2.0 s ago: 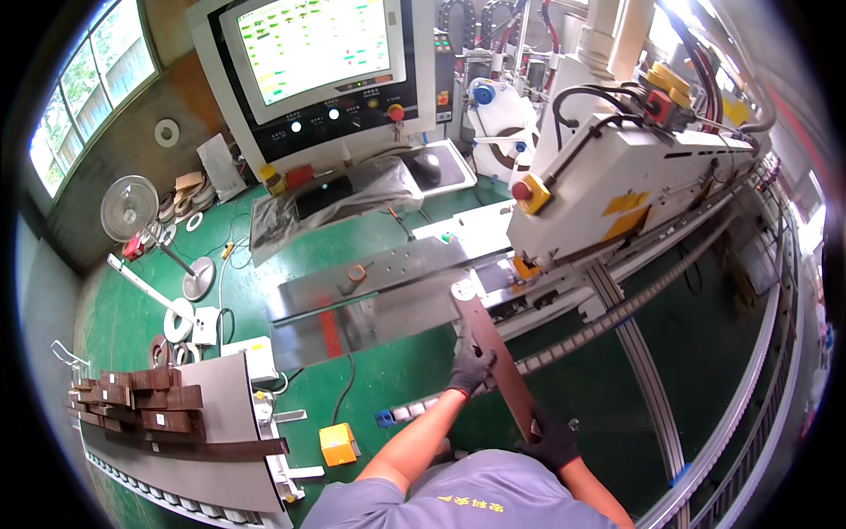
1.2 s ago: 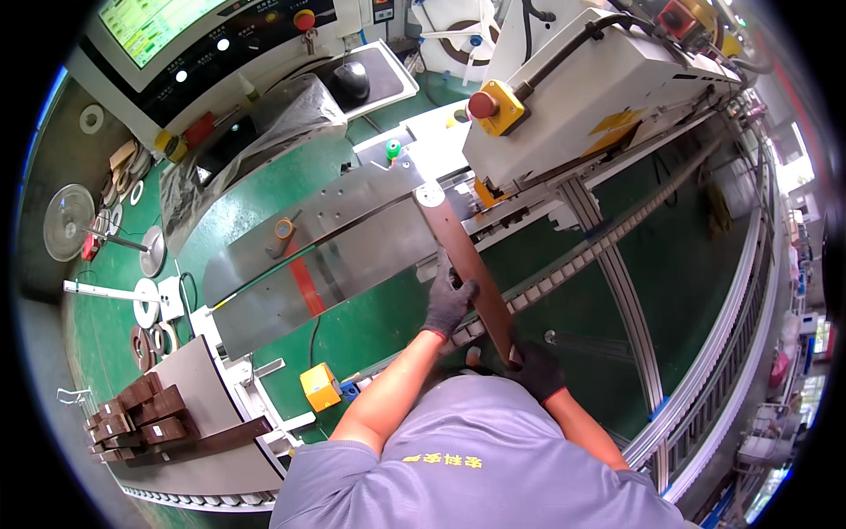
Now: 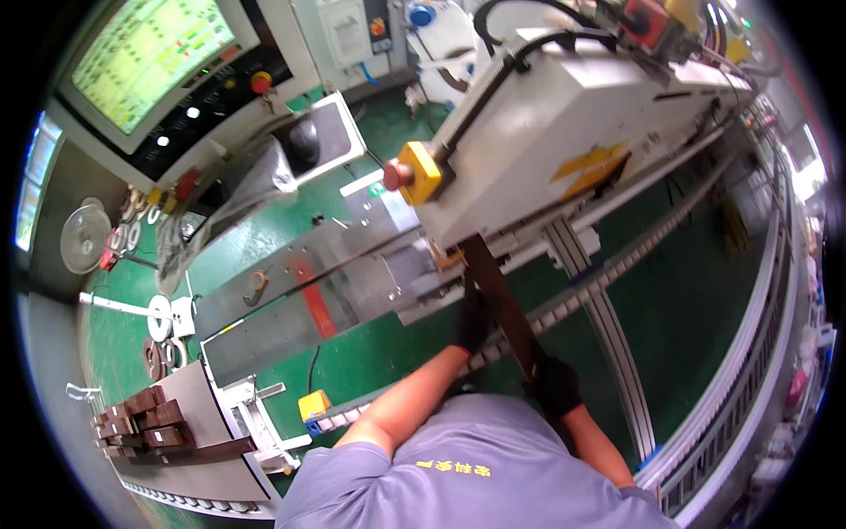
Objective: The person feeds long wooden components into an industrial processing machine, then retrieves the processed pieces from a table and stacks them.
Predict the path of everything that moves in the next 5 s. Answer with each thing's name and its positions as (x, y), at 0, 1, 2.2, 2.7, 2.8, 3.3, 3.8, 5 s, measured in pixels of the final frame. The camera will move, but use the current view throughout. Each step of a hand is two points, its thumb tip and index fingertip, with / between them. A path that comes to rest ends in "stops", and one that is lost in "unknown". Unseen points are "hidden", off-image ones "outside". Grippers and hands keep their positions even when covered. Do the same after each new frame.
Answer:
long brown wooden plank: (516, 331) (630, 338) (717, 410) hidden hidden hidden hidden hidden
long brown wooden plank: (182, 456) (182, 456) (198, 520) hidden hidden hidden hidden (419, 465)
left hand: (495, 300)/(468, 269) (376, 318)/(363, 307) outside unknown
right hand: (527, 387)/(535, 347) (602, 330)/(602, 323) (295, 462)/(276, 450) unknown

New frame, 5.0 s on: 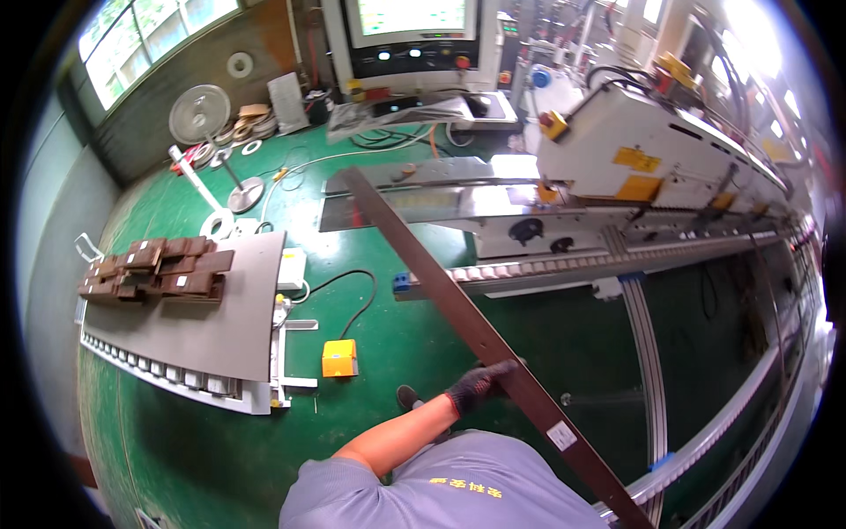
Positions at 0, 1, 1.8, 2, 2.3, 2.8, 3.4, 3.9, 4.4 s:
long brown wooden plank: (486, 344) (516, 259) (536, 252) (544, 254) (563, 265) (624, 282) (682, 325) hidden hidden
small flat metal scraper: hidden (515, 332) (547, 318) (557, 318) (570, 316) hidden hidden (454, 289) (381, 283)
left hand: (509, 362)/(518, 362) (503, 261)/(484, 235) (528, 255)/(513, 230) (538, 253)/(521, 226) (553, 253)/(537, 225) (582, 245)/(566, 223) (439, 238)/(436, 228) (262, 332)/(246, 345) (278, 332)/(257, 333)
right hand: (672, 488)/(670, 489) (510, 345)/(524, 316) (536, 326)/(549, 299) (546, 326)/(557, 308) (565, 323)/(573, 313) (602, 307)/(606, 287) (571, 278)/(570, 267) (455, 302)/(450, 284) (374, 289)/(375, 292)

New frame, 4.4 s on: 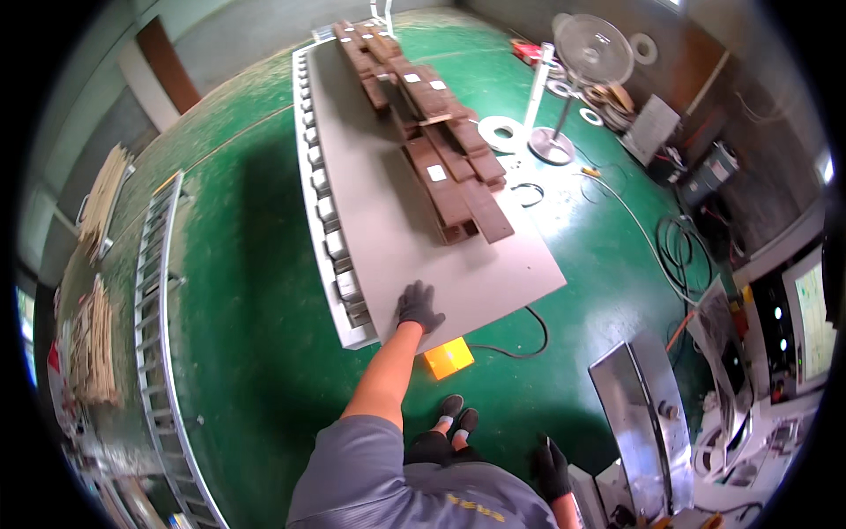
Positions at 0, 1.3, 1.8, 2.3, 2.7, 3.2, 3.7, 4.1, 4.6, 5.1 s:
long brown wooden plank: hidden (325, 43) (325, 43) (325, 43) (309, 51) (313, 48) (310, 49) (314, 64) (330, 121) (369, 188)
stack of long brown planks: (362, 69) (362, 69) (362, 69) (355, 76) (327, 87) (327, 87) (319, 88) (318, 104) (358, 176) (392, 239)
small flat metal scraper: (547, 446) (368, 211) (373, 159) (366, 158) (324, 164) hidden hidden hidden hidden (427, 459)
left hand: (440, 318)/(424, 290) (226, 311)/(230, 310) (227, 217)/(230, 218) (269, 125)/(275, 127) (330, 139)/(327, 150) (323, 149)/(320, 153) (329, 156)/(329, 165) (334, 155)/(339, 158) (391, 298)/(397, 299) (405, 274)/(397, 263)
right hand: (540, 447)/(536, 437) (373, 193)/(369, 196) (395, 144)/(394, 147) (390, 151)/(391, 154) (342, 159)/(340, 162) (341, 157)/(346, 157) (332, 146)/(334, 146) (334, 166)/(339, 164) (409, 283)/(418, 275) (448, 445)/(446, 443)

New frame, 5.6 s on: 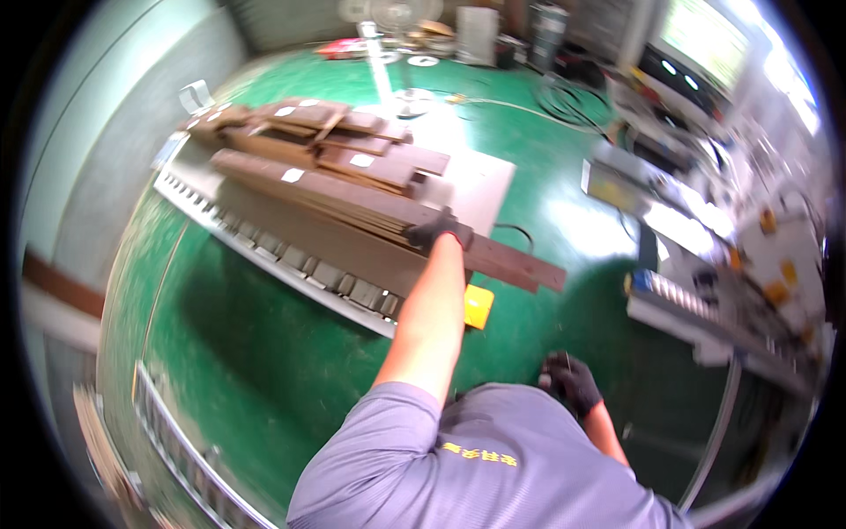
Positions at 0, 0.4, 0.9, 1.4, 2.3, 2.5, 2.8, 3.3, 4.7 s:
long brown wooden plank: (330, 189) (385, 271) (456, 342) (625, 354) (681, 272) (758, 288) (593, 357) (661, 322) (729, 304)
small flat metal scraper: (582, 340) (619, 313) (576, 313) (599, 344) (632, 265) (679, 297) (695, 343) (714, 429) (685, 408)
left hand: (437, 211)/(396, 238) (454, 329)/(441, 337) (518, 396)/(498, 400) (585, 413)/(598, 426) (655, 323)/(649, 286) (368, 326)/(367, 287) (373, 313)/(390, 295) (587, 274)/(583, 266) (702, 301)/(695, 274)
right hand: (551, 366)/(545, 358) (617, 326)/(604, 321) (581, 326)/(559, 323) (592, 349)/(605, 303) (618, 306)/(631, 222) (672, 335)/(659, 269) (690, 354)/(677, 326) (722, 413)/(720, 410) (682, 415)/(687, 410)

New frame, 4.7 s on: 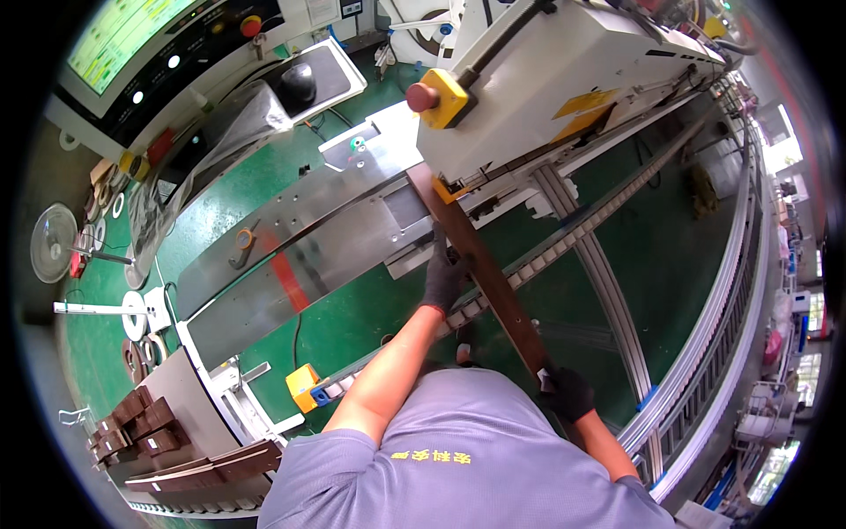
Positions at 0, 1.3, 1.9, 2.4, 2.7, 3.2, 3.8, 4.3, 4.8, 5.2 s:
long brown wooden plank: (494, 290) (616, 214) hidden hidden hidden hidden hidden hidden hidden hidden
long brown wooden plank: (174, 473) (174, 473) (193, 471) (269, 511) outside outside (283, 508) (328, 451) (427, 360) (475, 321)
small flat metal scraper: (542, 380) hidden (382, 369) (330, 403) outside outside hidden hidden hidden (530, 405)
left hand: (468, 259)/(436, 225) (222, 415)/(211, 444) (239, 456)/(246, 458) (357, 493)/(360, 496) outside outside outside (249, 492)/(243, 467) (403, 349)/(423, 333) (459, 295)/(436, 264)
right hand: (540, 396)/(548, 376) (546, 309)/(539, 297) (397, 372)/(381, 365) (344, 404)/(318, 408) outside outside (389, 368)/(351, 354) (599, 232)/(586, 219) (609, 393)/(635, 363) (527, 418)/(532, 383)

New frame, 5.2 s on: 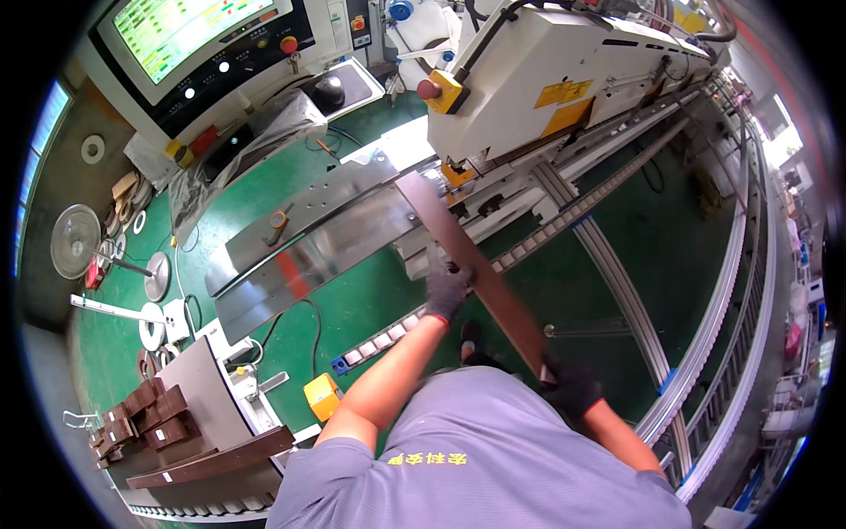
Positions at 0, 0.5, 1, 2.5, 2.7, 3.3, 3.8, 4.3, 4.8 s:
long brown wooden plank: (486, 284) (484, 253) (537, 228) hidden hidden hidden hidden hidden hidden
long brown wooden plank: (196, 469) (196, 469) (196, 469) (254, 485) (279, 492) outside outside (305, 501) (387, 432)
small flat metal scraper: (546, 374) (541, 355) hidden (403, 339) (387, 349) outside outside (615, 339) (663, 234)
left hand: (471, 268)/(450, 245) (468, 248)/(439, 222) (510, 226)/(478, 200) (357, 430)/(360, 451) (380, 446)/(375, 466) unknown
right hand: (544, 388)/(546, 351) (538, 369)/(539, 332) (574, 340)/(575, 321) (419, 345)/(388, 337) (406, 355)/(374, 347) outside outside (472, 259)/(452, 234) (657, 232)/(649, 217)

